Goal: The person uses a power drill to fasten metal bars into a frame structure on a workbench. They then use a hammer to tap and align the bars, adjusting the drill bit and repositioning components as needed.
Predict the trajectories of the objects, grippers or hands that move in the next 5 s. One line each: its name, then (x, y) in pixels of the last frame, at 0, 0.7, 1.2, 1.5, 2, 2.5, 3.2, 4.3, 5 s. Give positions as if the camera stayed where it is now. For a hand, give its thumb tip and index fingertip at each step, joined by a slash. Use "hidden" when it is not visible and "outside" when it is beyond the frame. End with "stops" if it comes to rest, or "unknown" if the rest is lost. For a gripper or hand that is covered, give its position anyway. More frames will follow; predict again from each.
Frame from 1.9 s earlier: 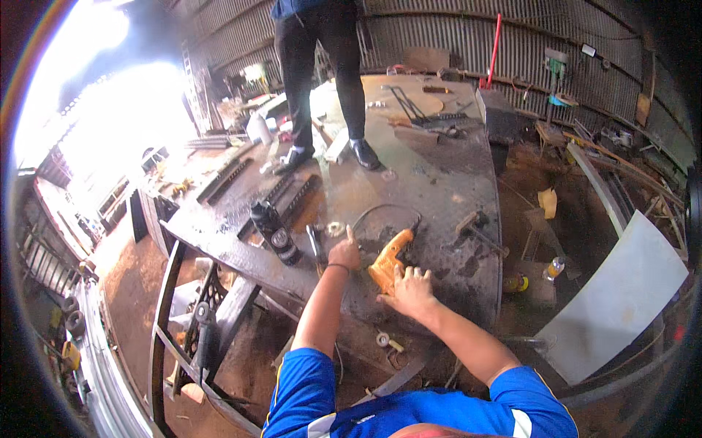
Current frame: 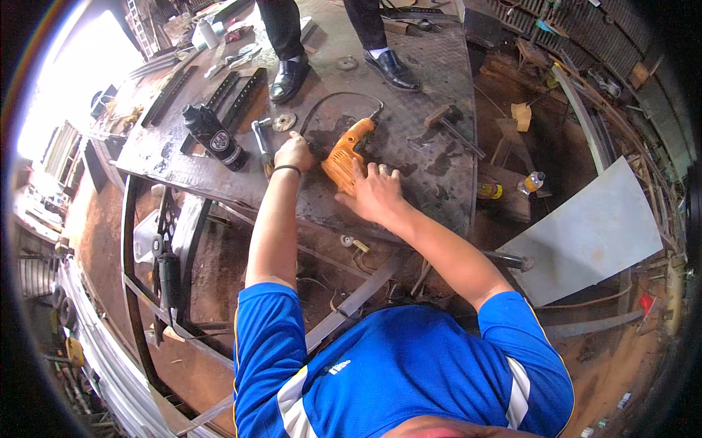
metal hammer: (451, 126) (451, 126) (451, 125) (451, 132) (451, 132) (478, 167) (500, 196) (482, 272) (480, 261)
steel punch rod: hidden hidden hidden (282, 131) (345, 177) (373, 181) (384, 181) (426, 178) (432, 190)
orange power drill: (343, 162) (343, 164) (356, 177) stops
left hand: (303, 153)/(289, 133) (300, 152)/(291, 140) (303, 154)/(294, 141) (290, 140)/(286, 128) (354, 162)/(368, 175) (381, 166)/(390, 174) (400, 166)/(395, 187) (454, 176)/(432, 188) (448, 199)/(430, 205)
right hand: (341, 200)/(360, 161) (347, 200)/(356, 171) (450, 137)/(459, 131) (453, 134)/(461, 132) (457, 136)/(465, 138) (482, 177)/(481, 185) (500, 216)/(492, 219) (473, 286)/(468, 291) (473, 274)/(468, 279)

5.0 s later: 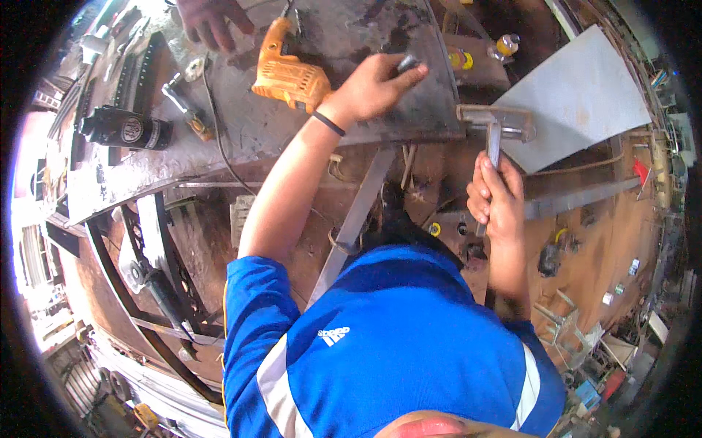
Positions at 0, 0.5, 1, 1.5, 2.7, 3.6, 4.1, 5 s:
metal hammer: (495, 140) (498, 144) (492, 141) (487, 140) (488, 137) (528, 89) (590, 72) (584, 58)
steel punch rod: (401, 68) (406, 76) (396, 75) (373, 58) (401, 58) (395, 77) (395, 78) (308, 92)
left hand: (426, 72)/(404, 85) (429, 81)/(409, 88) (418, 80)/(405, 91) (394, 54)/(387, 74) (417, 64)/(397, 76) (420, 93)/(396, 94) (404, 92)/(385, 94) (301, 53)/(307, 94)
right hand: (485, 158)/(480, 164) (488, 163)/(482, 168) (487, 160)/(476, 168) (482, 158)/(470, 168) (484, 153)/(470, 163) (527, 108)/(513, 135) (532, 97)/(520, 128) (582, 83)/(561, 96)

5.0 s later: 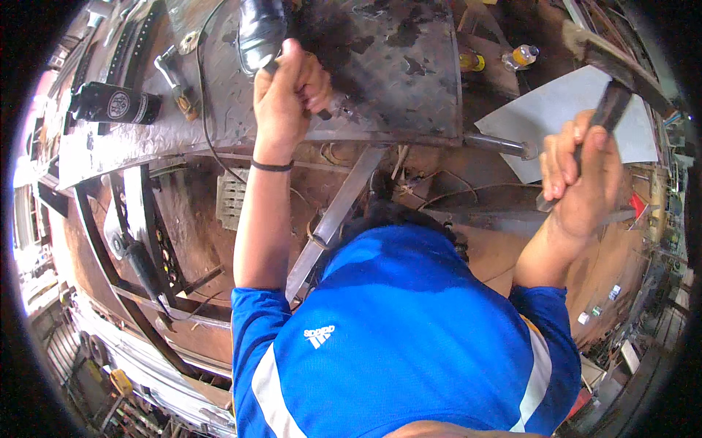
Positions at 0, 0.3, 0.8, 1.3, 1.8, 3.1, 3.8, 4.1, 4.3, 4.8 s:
metal hammer: (612, 101) (572, 97) (507, 122) (483, 116) (567, 114) (516, 106) (509, 102) (463, 115) (478, 109) (465, 103)
steel punch rod: (292, 85) (332, 59) (426, 113) (437, 106) (429, 97) (443, 89) (437, 92) (432, 94) (447, 90) (434, 84)
left hand: (288, 41)/(291, 87) (356, 38)/(350, 79) (419, 119)/(410, 112) (422, 111)/(415, 108) (415, 106)/(410, 100) (427, 99)/(421, 97) (421, 104)/(416, 100) (415, 108)/(409, 104) (430, 106)/(424, 100) (422, 102)/(415, 97)
right hand: (604, 129)/(575, 135) (561, 119)/(539, 132) (514, 147)/(506, 166) (505, 139)/(494, 156) (560, 134)/(540, 150) (531, 127)/(513, 146) (505, 128)/(497, 153) (486, 133)/(480, 157) (497, 131)/(485, 154) (489, 122)/(487, 148)

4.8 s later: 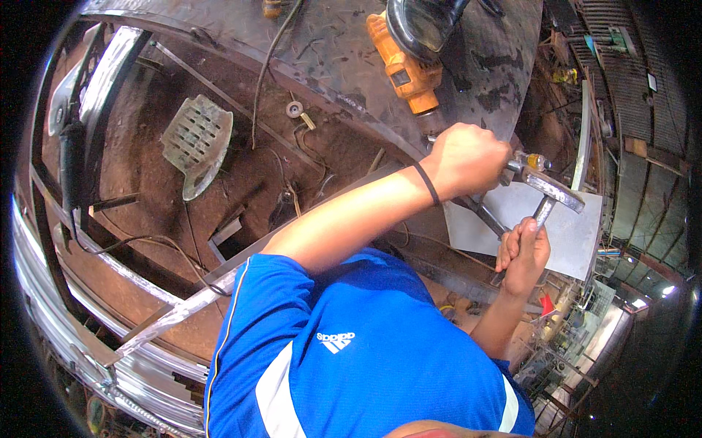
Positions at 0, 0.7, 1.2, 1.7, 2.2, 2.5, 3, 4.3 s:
metal hammer: (545, 206) (510, 101) (517, 112) (517, 112) (517, 112) (517, 112) hidden (571, 219)
steel punch rod: (508, 164) (445, 124) (425, 109) hidden hidden hidden hidden (493, 110)
orange power drill: (411, 74) (411, 74) (411, 74) (410, 59) (406, 57) (415, 60) (415, 68) (415, 68)
left hand: (490, 170)/(485, 162) (425, 128)/(456, 108) (407, 124)/(458, 86) (409, 129)/(437, 79) (404, 125)/(442, 79) (405, 124)/(442, 82) (419, 135)/(449, 103) (488, 138)/(476, 118)
right hand: (539, 221)/(522, 234) (501, 114)/(508, 112) (448, 128)/(448, 122) (422, 117)/(440, 110) (414, 108)/(433, 104) (419, 114)/(440, 112) (485, 128)/(493, 128) (540, 201)/(516, 198)

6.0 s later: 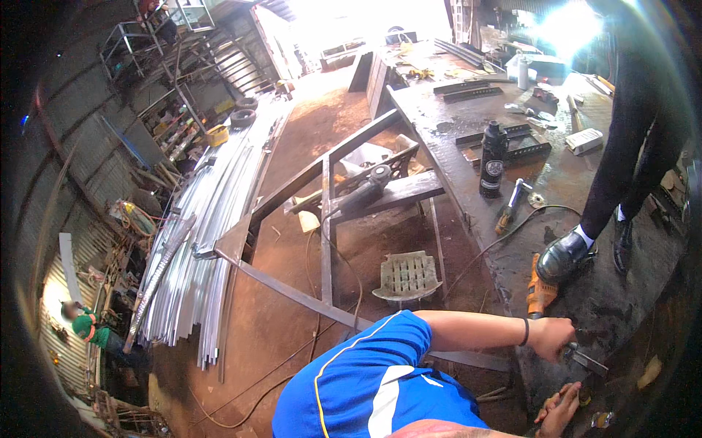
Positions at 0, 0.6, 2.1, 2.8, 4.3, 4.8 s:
metal hammer: (581, 372) (593, 371) (591, 385) (577, 405) (558, 372) (587, 403)
steel punch rod: (569, 346) (556, 332) hidden (540, 383) (545, 354) (556, 364)
left hand: (554, 355)/(560, 348) (545, 343)/(550, 337) (529, 319)/(529, 314) (541, 382)/(538, 372) (542, 358)/(545, 350) (547, 362)/(549, 355)
right hand: (586, 384)/(565, 393) (585, 376)/(567, 385) (582, 401)/(562, 406) (575, 418)/(553, 419) (553, 390)/(538, 401) (571, 406)/(552, 409)

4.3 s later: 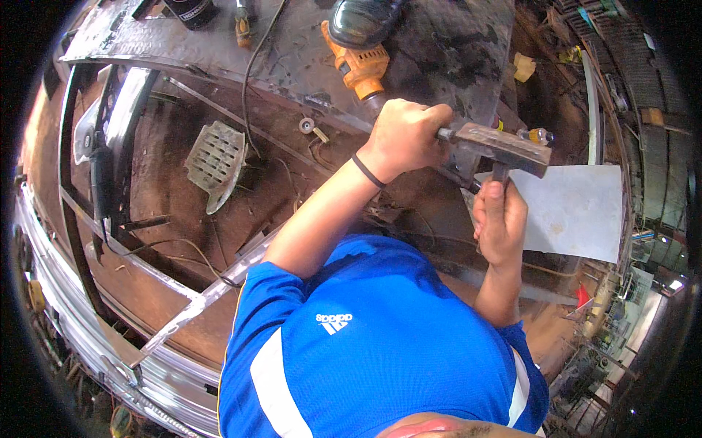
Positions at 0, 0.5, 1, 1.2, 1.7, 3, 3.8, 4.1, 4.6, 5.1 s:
metal hammer: (501, 166) (579, 198) (538, 167) (512, 162) (551, 175) (522, 170) (533, 163) (535, 160) (557, 162) (552, 158)
steel punch rod: (442, 134) (466, 135) (470, 134) (467, 131) (464, 138) (478, 136) (476, 130) (474, 128) (468, 121) (462, 125)
left hand: (441, 139)/(439, 129) (450, 138)/(447, 129) (452, 136)/(447, 126) (449, 134)/(444, 125) (450, 137)/(445, 131) (457, 139)/(454, 133) (449, 133)/(447, 131) (448, 131)/(446, 128) (443, 126)/(440, 122) (438, 128)/(437, 119)
right hand: (509, 187)/(490, 198) (553, 202)/(520, 204) (549, 189)/(515, 197) (536, 186)/(505, 199) (548, 189)/(516, 198) (542, 191)/(512, 196) (541, 176)/(512, 187) (543, 175)/(514, 185) stops

